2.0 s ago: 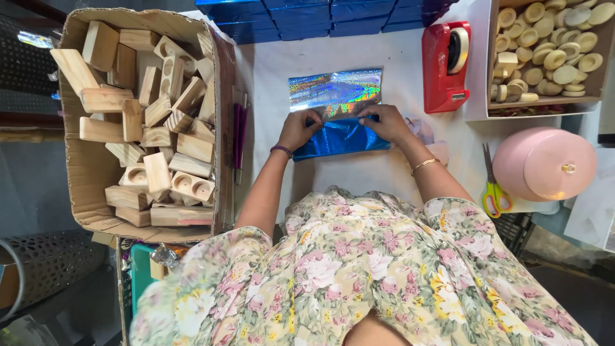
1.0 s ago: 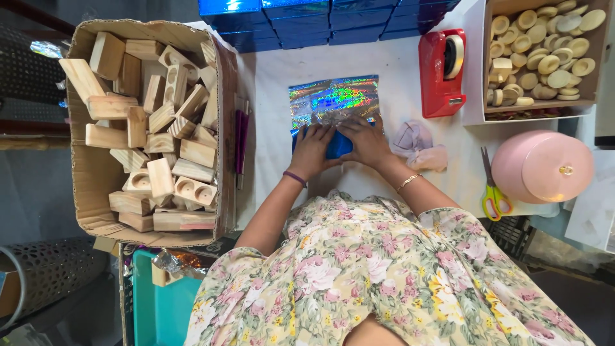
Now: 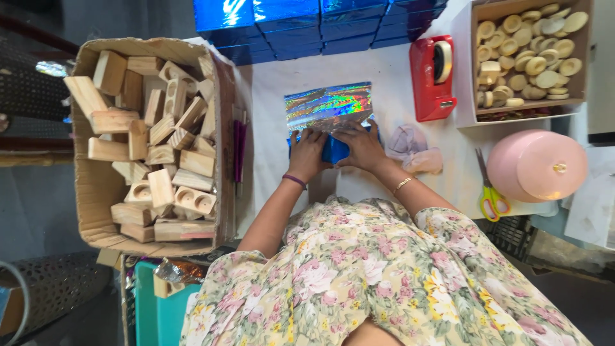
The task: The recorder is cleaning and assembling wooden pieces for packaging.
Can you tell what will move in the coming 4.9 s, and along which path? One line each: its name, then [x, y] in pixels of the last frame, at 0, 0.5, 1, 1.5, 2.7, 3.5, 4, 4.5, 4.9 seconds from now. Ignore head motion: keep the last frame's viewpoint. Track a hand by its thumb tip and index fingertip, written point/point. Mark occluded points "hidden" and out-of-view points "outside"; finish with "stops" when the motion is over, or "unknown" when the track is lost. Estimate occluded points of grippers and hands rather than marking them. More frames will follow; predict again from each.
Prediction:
right hand: [337, 171]/[334, 135] [452, 89]/[455, 89] [448, 93]/[452, 93] [454, 93]/[454, 89] [413, 122]/[415, 116] [334, 138]/[331, 122] [335, 139]/[332, 120] [347, 129]/[338, 128] [353, 131]/[341, 123]

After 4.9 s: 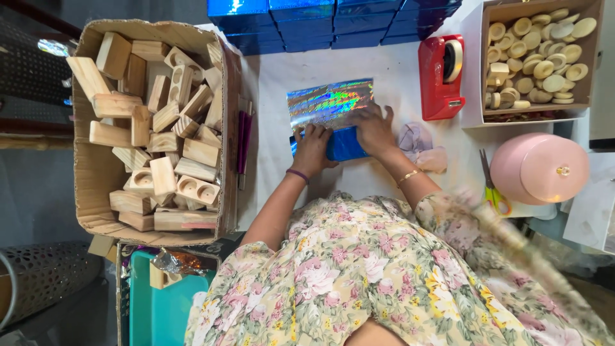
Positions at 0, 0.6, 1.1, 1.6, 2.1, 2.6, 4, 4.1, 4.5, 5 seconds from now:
blue holographic foil wrapping paper: [333, 121] [338, 121] [347, 139] [340, 141] [344, 134] [347, 129] [340, 119] [343, 118] [349, 116] [351, 115]
left hand: [335, 164]/[332, 128] [324, 92]/[325, 74] [335, 126]/[334, 126] [330, 166]/[335, 157] [332, 158]/[339, 148] [334, 151]/[340, 139] [308, 123]/[301, 113] [328, 124]/[322, 111] [340, 133]/[344, 113] [337, 130]/[346, 111]
right hand: [361, 128]/[349, 119] [356, 164]/[350, 148] [364, 146]/[369, 127] [383, 145]/[379, 143] [350, 164]/[348, 137] [357, 148]/[353, 136] [361, 123]/[359, 114] [361, 122]/[359, 114] [362, 122]/[360, 113] [460, 91]/[464, 88]

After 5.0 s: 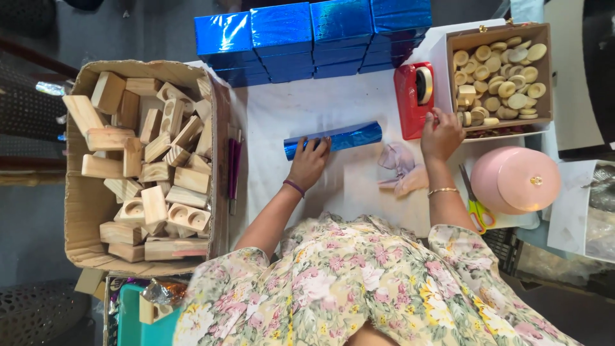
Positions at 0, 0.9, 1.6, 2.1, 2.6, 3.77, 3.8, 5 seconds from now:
right hand: [429, 112]/[433, 110] [432, 124]/[446, 113] [430, 138]/[432, 136] [350, 144]/[348, 131] [339, 136]/[348, 125] [348, 138]/[347, 135] [348, 138]/[347, 135] [340, 135]/[345, 116]

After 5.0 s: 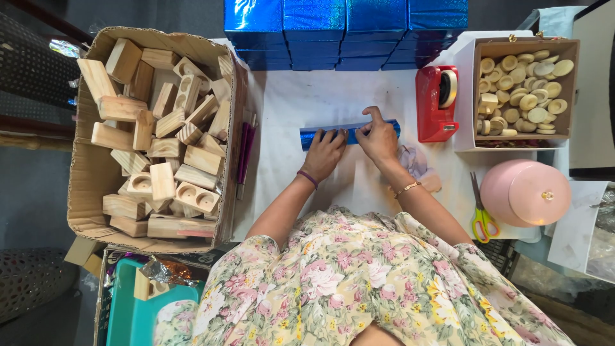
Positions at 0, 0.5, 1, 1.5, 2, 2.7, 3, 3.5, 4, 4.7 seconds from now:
blue holographic foil wrapping paper: [350, 135] [350, 134] [350, 134] [351, 134] [351, 133] [356, 127] [382, 143] [384, 150] [383, 154] [384, 160]
left hand: [338, 148]/[345, 131] [338, 148]/[345, 131] [339, 148]/[346, 130] [339, 148]/[346, 130] [341, 145]/[346, 128] [343, 138]/[353, 119] [355, 155]/[358, 135] [354, 141]/[360, 131] [363, 157]/[370, 149] [369, 157]/[379, 146]
right hand: [358, 131]/[366, 112] [358, 131]/[369, 118] [357, 141]/[357, 128] [363, 155]/[364, 136] [358, 153]/[362, 135] [385, 171]/[385, 163] [375, 171]/[384, 163] [387, 164]/[395, 140] [383, 164]/[388, 137] [390, 172]/[385, 144]

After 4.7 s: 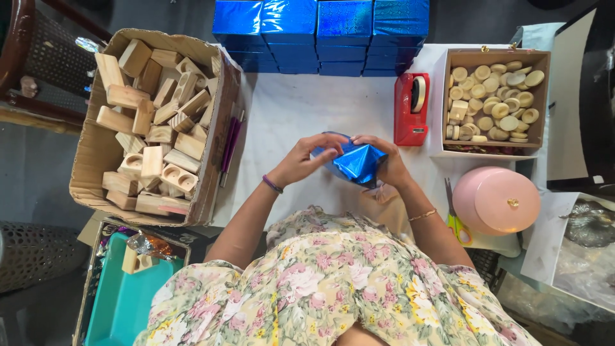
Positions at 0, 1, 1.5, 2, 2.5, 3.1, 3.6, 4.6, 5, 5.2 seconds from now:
blue holographic foil wrapping paper: [353, 160] [333, 141] [330, 143] [334, 138] [336, 139] stops
left hand: [336, 155]/[346, 145] [331, 152]/[319, 131] [331, 147]/[325, 130] [326, 133]/[322, 122] [324, 141]/[322, 124] [328, 136]/[318, 124] [333, 132]/[312, 100] [330, 135]/[322, 111] stops
right hand: [361, 172]/[354, 144] [347, 149]/[348, 130] [344, 150]/[343, 131] [339, 135]/[345, 127] [344, 132]/[347, 127] [344, 133]/[348, 127] [344, 132]/[348, 127] [343, 133]/[347, 127] [343, 134]/[348, 127] [340, 137]/[349, 125]

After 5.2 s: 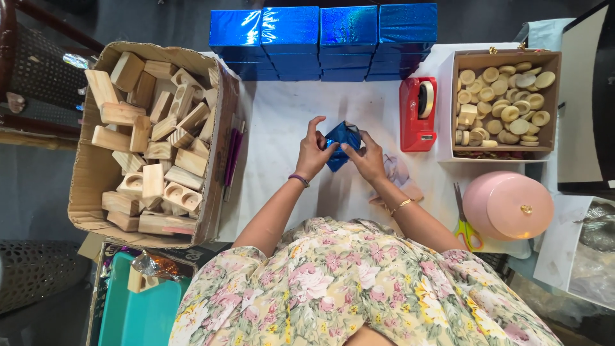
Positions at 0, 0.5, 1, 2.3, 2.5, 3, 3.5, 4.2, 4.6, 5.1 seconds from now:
left hand: [336, 143]/[324, 117] [337, 132]/[333, 135] [333, 138]/[332, 128] [337, 147]/[341, 128] [337, 143]/[342, 122] [340, 137]/[338, 135] [344, 146]/[322, 122] [344, 138]/[341, 115] [330, 142]/[331, 139] [333, 150]/[338, 145]

